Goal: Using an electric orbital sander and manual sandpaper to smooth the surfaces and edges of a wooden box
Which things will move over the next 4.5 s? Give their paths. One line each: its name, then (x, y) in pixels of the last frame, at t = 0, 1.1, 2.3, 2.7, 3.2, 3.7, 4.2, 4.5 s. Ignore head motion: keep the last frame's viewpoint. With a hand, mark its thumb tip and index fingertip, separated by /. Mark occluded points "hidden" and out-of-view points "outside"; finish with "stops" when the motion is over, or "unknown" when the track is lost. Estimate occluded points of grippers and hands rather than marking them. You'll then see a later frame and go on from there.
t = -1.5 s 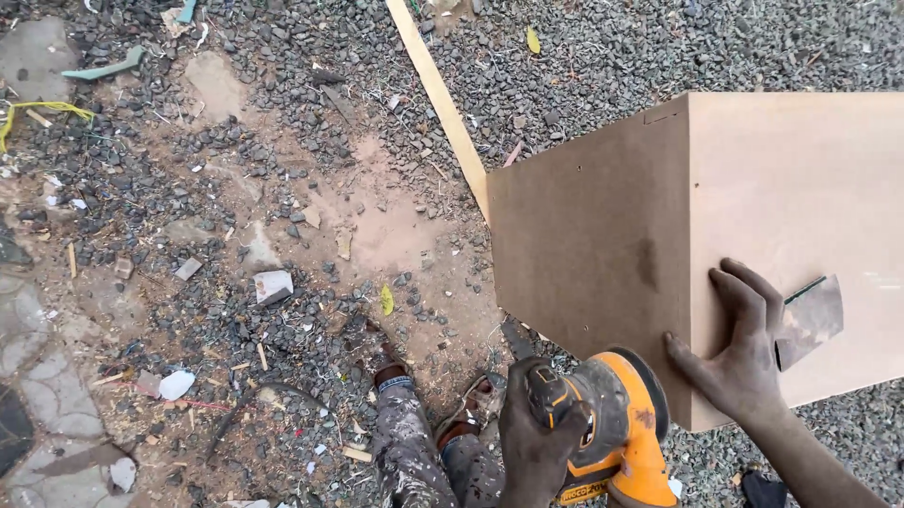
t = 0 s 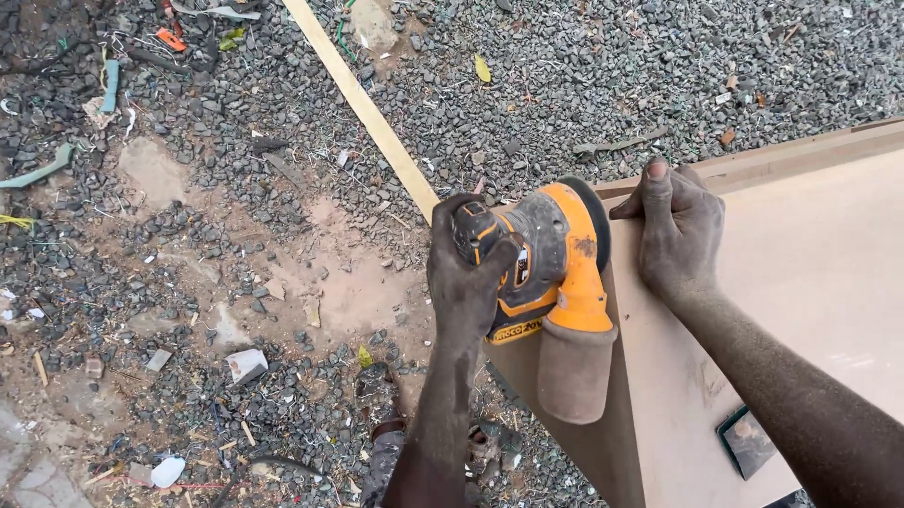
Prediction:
orange and grey orbital sander: (542, 268) outside outside outside outside (576, 439) (548, 329) (537, 313)
left hand: (509, 247)/(474, 202) outside outside/(522, 484) outside/(525, 495) outside/(551, 504) (545, 419)/(518, 376) (522, 302)/(489, 267) (519, 283)/(486, 251)
right hand: (653, 161)/(619, 210) (631, 501)/(650, 451) (669, 501)/(658, 466) (671, 506)/(659, 471) (670, 497)/(660, 461) (632, 257)/(613, 233) (630, 214)/(607, 213) (627, 215)/(590, 226)

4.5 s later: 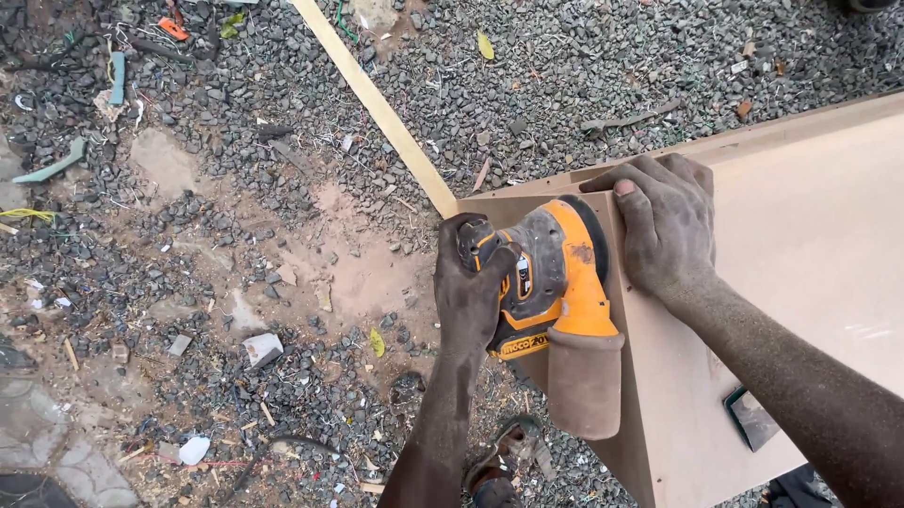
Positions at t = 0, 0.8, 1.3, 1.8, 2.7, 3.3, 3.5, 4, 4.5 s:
orange and grey orbital sander: (537, 279) (538, 282) (532, 275) (547, 287) (541, 294) outside outside outside (825, 295)
left hand: (518, 249)/(485, 220) (516, 248)/(488, 226) (511, 240)/(479, 220) (524, 251)/(492, 224) (510, 264)/(489, 242) (534, 494)/(506, 433) outside/(499, 444) outside (845, 346)/outside
right hand: (625, 174)/(589, 189) (602, 153)/(604, 193) (607, 154)/(609, 204) (612, 152)/(594, 200) (645, 132)/(579, 142) (715, 185)/(643, 159) (704, 356)/(656, 306) outside (850, 433)/outside

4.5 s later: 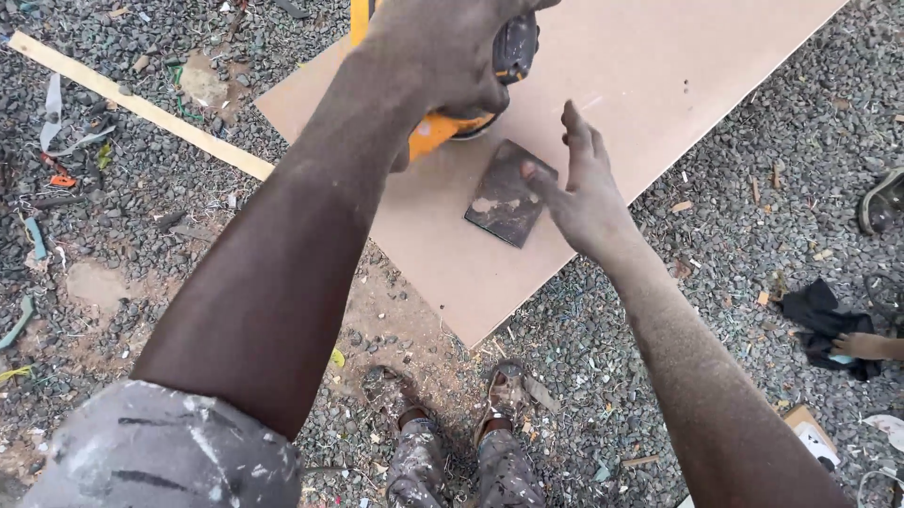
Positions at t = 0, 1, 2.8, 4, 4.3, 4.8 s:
orange and grey orbital sander: (459, 78) (494, 41) stops
folded piece of sandpaper: (510, 193) (382, 337) (520, 367) (363, 157) (369, 146) (320, 170)
left hand: (492, 107)/(514, 25) (374, 338)/(363, 320) (464, 380)/(486, 369) (319, 140)/(319, 154) (318, 116)/(326, 133) (275, 147)/(272, 163)
right hand: (521, 169)/(562, 111) (429, 357)/(419, 326) (295, 164)/(263, 94) (255, 69)/(291, 106) (243, 56)/(277, 99) (249, 45)/(288, 90)

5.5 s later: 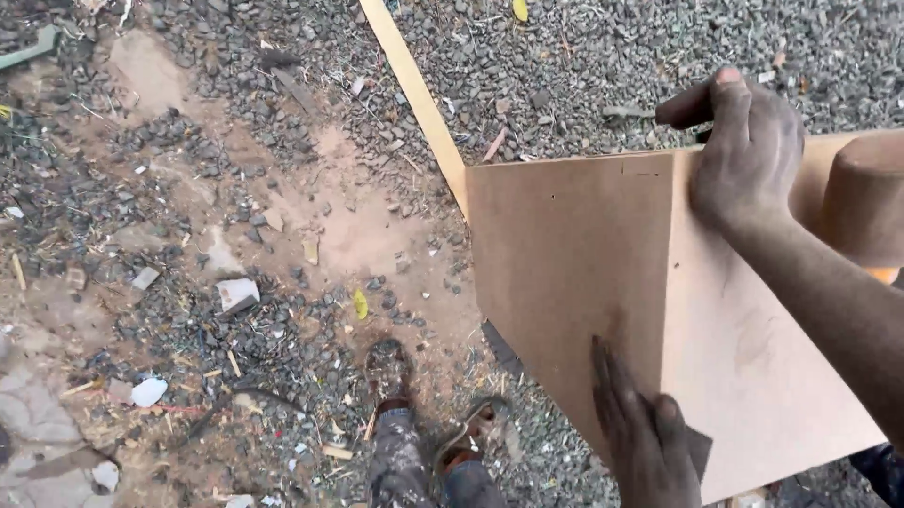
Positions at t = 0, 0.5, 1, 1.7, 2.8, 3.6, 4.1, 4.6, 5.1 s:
folded piece of sandpaper: (685, 444) (616, 497) (601, 460) (556, 412) (579, 369) (508, 221) (550, 353) (504, 272) (486, 223)
left hand: (664, 400)/(625, 354) (617, 464)/(586, 423) (560, 429)/(558, 409) (523, 397)/(526, 385) (562, 370)/(529, 339) (516, 215)/(504, 193) (583, 372)/(554, 341) (514, 273)/(504, 252) (487, 212)/(481, 204)
right hand: (743, 89)/(666, 130) (759, 111)/(667, 143) (589, 350)/(584, 324) (584, 416)/(558, 394) (602, 272)/(571, 211) (576, 196)/(556, 195) (604, 241)/(555, 195) (496, 192)/(514, 189) (492, 181)/(497, 182)

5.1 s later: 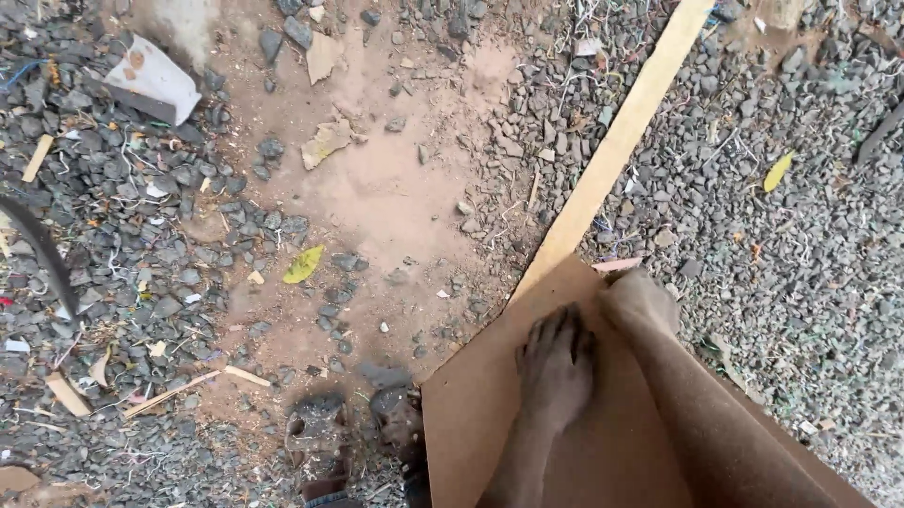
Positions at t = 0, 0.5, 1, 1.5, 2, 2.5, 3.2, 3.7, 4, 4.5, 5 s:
folded piece of sandpaper: (562, 339) (516, 398) (451, 455) outside outside outside (410, 419) outside outside outside outside
left hand: (585, 335)/(574, 308) (540, 414)/(532, 373) (480, 466)/(467, 427) outside outside outside (422, 412)/(420, 384) unknown
right hand: (610, 297)/(608, 301) (604, 298)/(598, 290) (608, 285)/(599, 279) (505, 406)/(513, 365) outside outside (482, 381)/(489, 362) outside/(485, 507) outside outside unknown

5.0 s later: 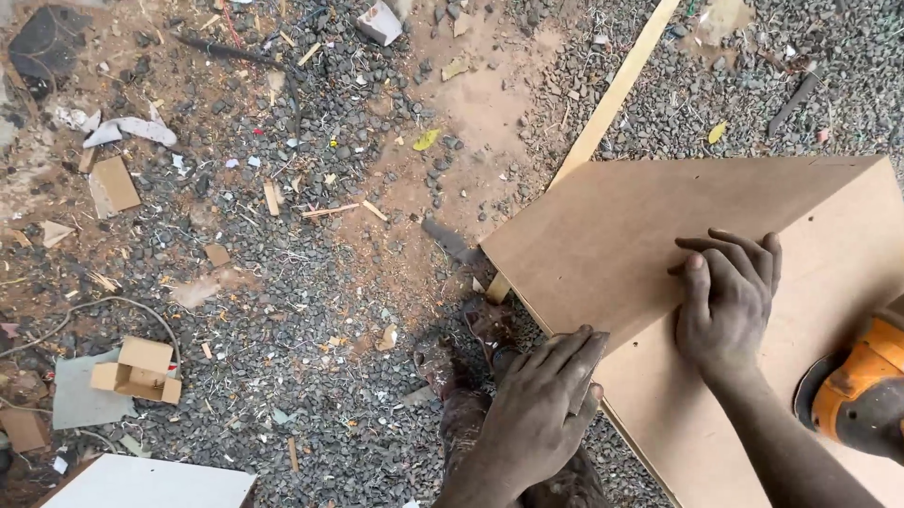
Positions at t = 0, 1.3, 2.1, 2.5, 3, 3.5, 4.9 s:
orange and grey orbital sander: (862, 395) (862, 395) (862, 395) (862, 395) (862, 395) (856, 396) (824, 290)
folded piece of sandpaper: (590, 357) (598, 355) (762, 249) (778, 149) (738, 354) outside outside
left hand: (604, 387)/(602, 331) (624, 397)/(639, 330) (757, 279)/(793, 241) (798, 148)/(761, 137) (715, 413)/(779, 378) outside outside
right hand: (703, 260)/(679, 269) (811, 273)/(827, 232) (808, 284)/(832, 257) (814, 277)/(855, 253) outside outside outside

